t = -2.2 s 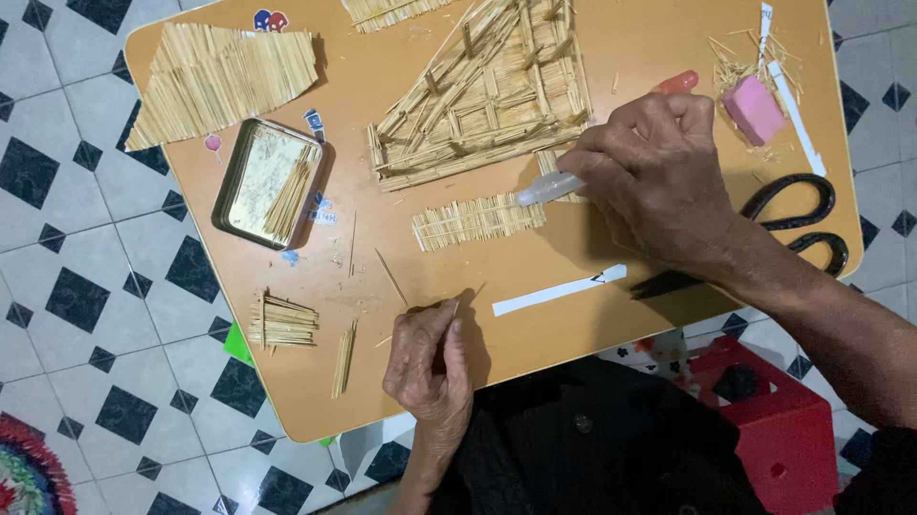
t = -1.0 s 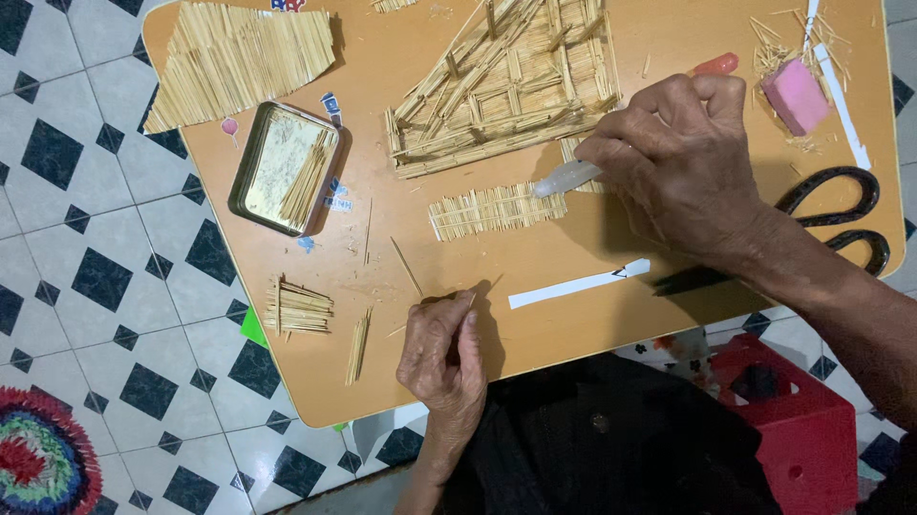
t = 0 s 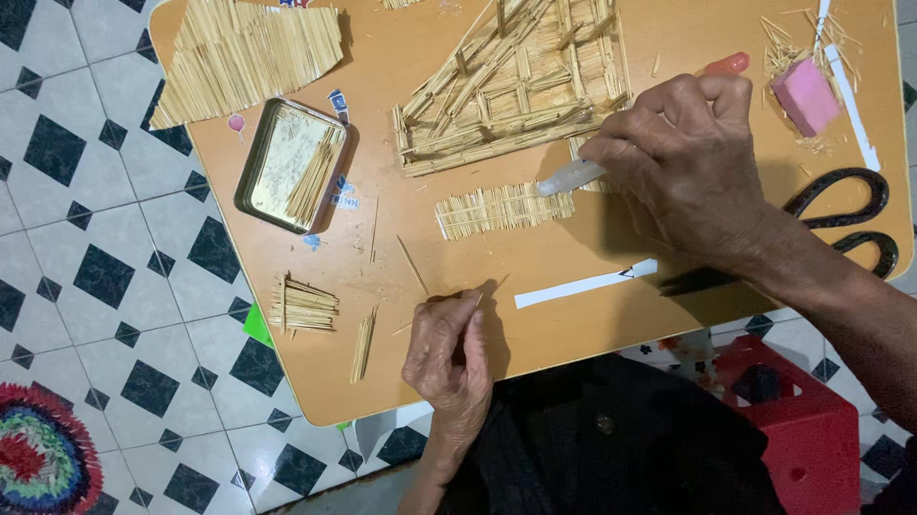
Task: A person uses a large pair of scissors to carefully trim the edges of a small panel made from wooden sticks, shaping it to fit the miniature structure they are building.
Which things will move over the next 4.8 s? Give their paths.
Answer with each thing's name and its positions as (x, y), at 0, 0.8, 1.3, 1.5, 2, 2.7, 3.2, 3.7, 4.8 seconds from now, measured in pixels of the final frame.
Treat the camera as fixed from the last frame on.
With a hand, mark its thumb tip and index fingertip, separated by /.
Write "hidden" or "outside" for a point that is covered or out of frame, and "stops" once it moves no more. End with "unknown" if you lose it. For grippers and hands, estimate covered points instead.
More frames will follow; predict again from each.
translucent glue bottle: (579, 175) (582, 177) (586, 180) (577, 185) (617, 204) (491, 228) (482, 225) (476, 225) (483, 221)
single thin wooden stick: (494, 288) (495, 288) (496, 289) (497, 287) (491, 297) (473, 310) stops
left hand: (474, 309)/(474, 296) (475, 310)/(475, 296) (475, 311)/(475, 297) (475, 311)/(475, 296) (472, 317)/(471, 303) (458, 322)/(463, 312) (454, 323)/(462, 313) (453, 324)/(461, 312) (453, 321)/(453, 310)
right hand: (594, 145)/(581, 150) (597, 151)/(581, 154) (591, 173)/(588, 159) (596, 164)/(574, 169) (612, 227)/(618, 184) (481, 231)/(497, 207) (473, 228)/(491, 202) (467, 228)/(486, 203) (485, 200)/(490, 200)

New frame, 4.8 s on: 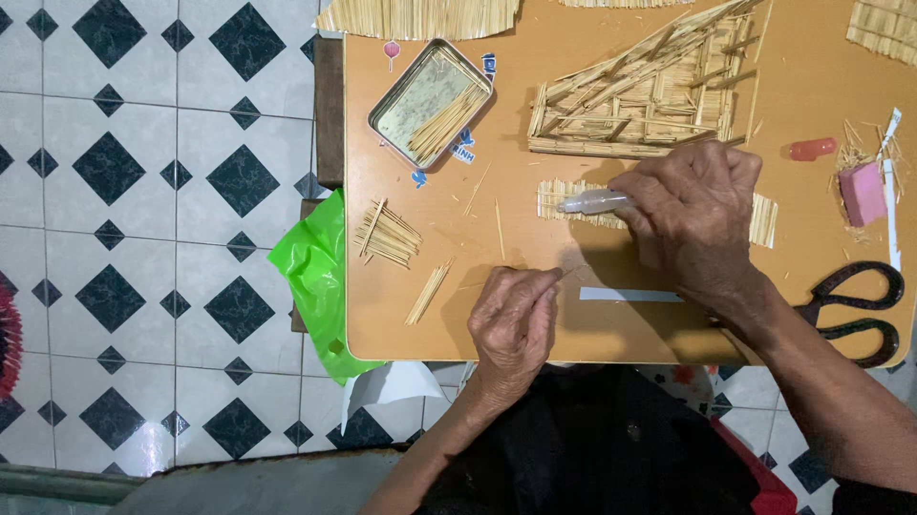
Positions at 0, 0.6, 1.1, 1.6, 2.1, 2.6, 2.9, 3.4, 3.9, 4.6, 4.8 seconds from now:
translucent glue bottle: (602, 202) (604, 203) (615, 204) (626, 208) (704, 213) (697, 221) stops
right hand: (613, 183)/(614, 185) (608, 184)/(613, 185) (622, 192)/(623, 189) (641, 198)/(637, 188) (698, 218)/(711, 202) (714, 213)/(702, 209) (706, 210)/(703, 208) (713, 207)/(699, 203) (713, 202)/(701, 205) (724, 200)/(708, 203) (719, 197)/(705, 206)

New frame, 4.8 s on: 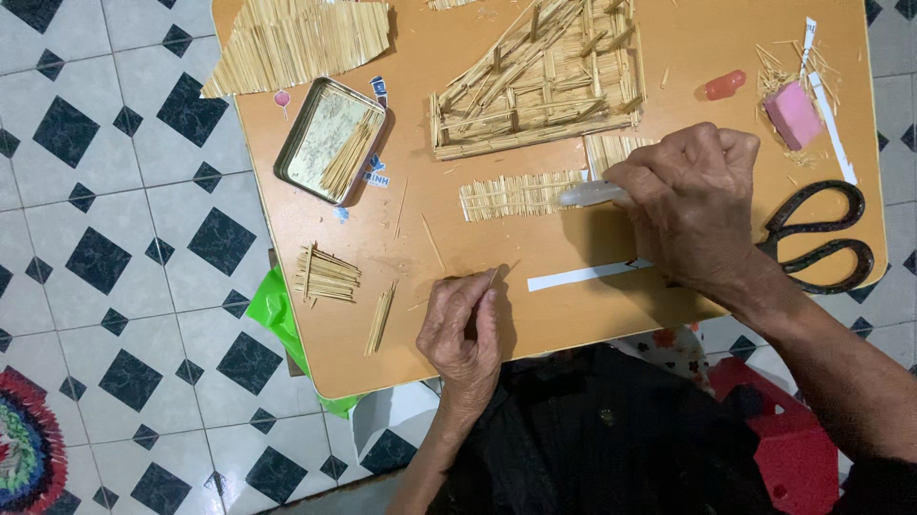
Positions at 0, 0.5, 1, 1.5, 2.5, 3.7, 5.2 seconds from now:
translucent glue bottle: (600, 193) (601, 193) (600, 196) (627, 194) (769, 26) (722, 25) (722, 25)
single thin wooden stick: (507, 270) (506, 271) (507, 270) (509, 271) (519, 280) (587, 291) (578, 198)
left hand: (487, 289)/(487, 274) (487, 288)/(488, 273) (488, 288)/(489, 274) (488, 289)/(490, 275) (495, 293)/(495, 281) (592, 297)/(555, 272) (556, 237)/(559, 218)
right hand: (621, 166)/(611, 177) (626, 170)/(614, 173) (617, 180)/(610, 178) (625, 185)/(624, 181) (738, 46)/outside (592, 293)/(599, 290) (594, 192)/(597, 194)

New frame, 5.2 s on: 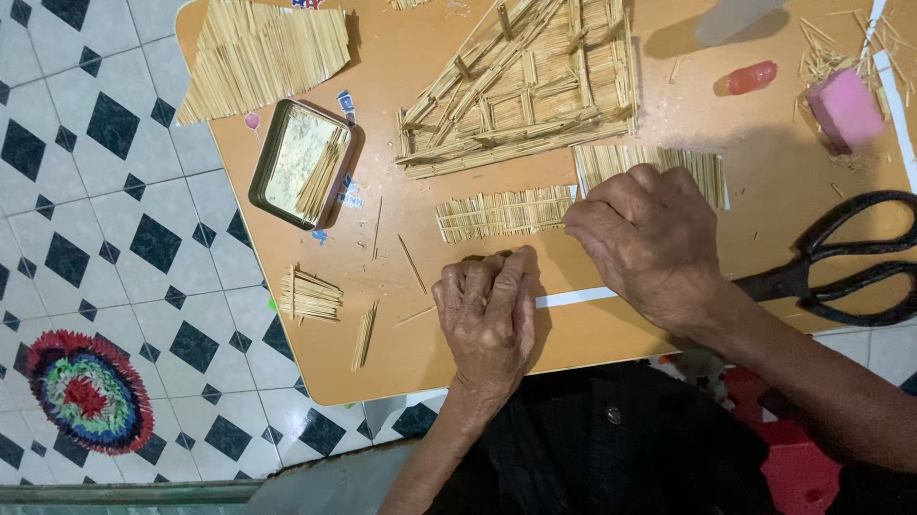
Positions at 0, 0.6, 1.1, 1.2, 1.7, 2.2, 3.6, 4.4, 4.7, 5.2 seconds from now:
single thin wooden stick: (556, 225) (557, 224) (557, 224) (556, 221) (554, 224) (556, 218) (570, 217) (534, 217) (527, 218) (563, 222)
left hand: (527, 272)/(531, 251) (526, 267)/(529, 252) (524, 274)/(528, 254) (523, 274)/(529, 254) (519, 277)/(526, 255) (519, 274)/(526, 252) (519, 275)/(519, 237) stops
right hand: (575, 218)/(577, 221) (579, 221)/(572, 221) (581, 222)/(573, 223) (585, 215)/(575, 213) (579, 219)/(574, 220) (580, 205)/(571, 211) (588, 206)/(592, 214) (552, 207)/(551, 213) (544, 202)/(548, 213) (580, 209)/(583, 218)

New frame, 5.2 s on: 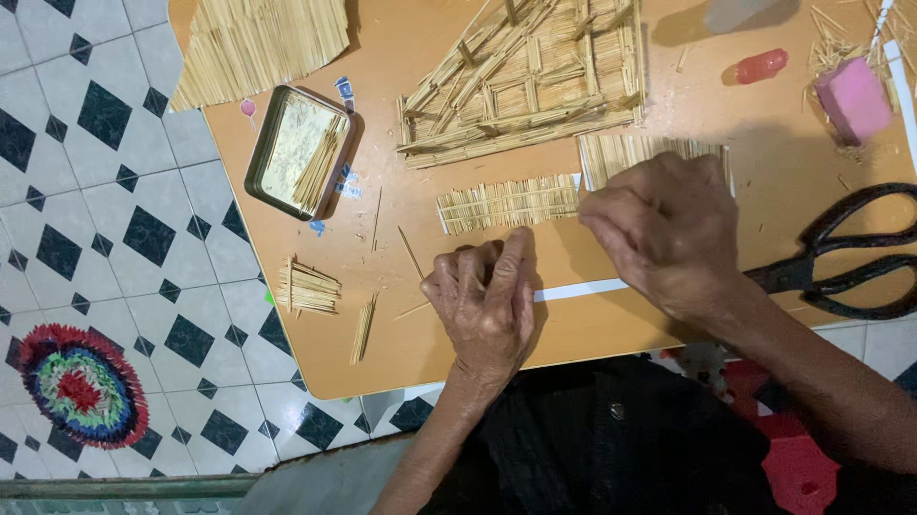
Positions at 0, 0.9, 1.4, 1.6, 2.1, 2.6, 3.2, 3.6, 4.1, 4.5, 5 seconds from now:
single thin wooden stick: (567, 213) (549, 206) (541, 208) (540, 207) (585, 194) (610, 203) (566, 220) stops
right hand: (584, 200)/(588, 209) (563, 196)/(570, 195) (560, 201)/(557, 207) (553, 197)/(555, 201) (610, 175)/(616, 195) (638, 192)/(638, 205) (588, 212)/(589, 216) (571, 214)/(575, 217) (576, 202)/(578, 204) (574, 211)/(573, 216) (578, 210)/(581, 209)

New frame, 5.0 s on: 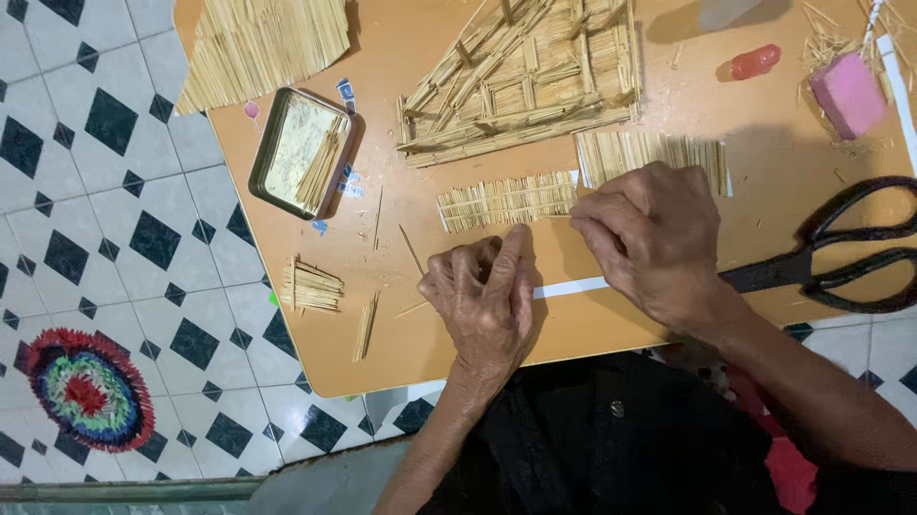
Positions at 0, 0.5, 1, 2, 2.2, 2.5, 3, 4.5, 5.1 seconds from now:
single thin wooden stick: (557, 216) (567, 211) (566, 211) (483, 241) (482, 240) (481, 241) (476, 241) hidden hidden
left hand: (519, 263)/(522, 228) (527, 261)/(524, 233) (523, 266)/(520, 232) (468, 297)/(448, 262) (472, 289)/(445, 251) (469, 288)/(441, 250) (458, 294)/(433, 253) (436, 300)/(436, 289) (416, 232)/(417, 223)
right hand: (576, 206)/(578, 205) (588, 207)/(589, 212) (589, 210)/(589, 214) (500, 240)/(505, 243) (501, 240)/(501, 243) (500, 238)/(497, 240) (497, 234)/(494, 241) (585, 222)/(578, 217) (492, 188)/(492, 202)

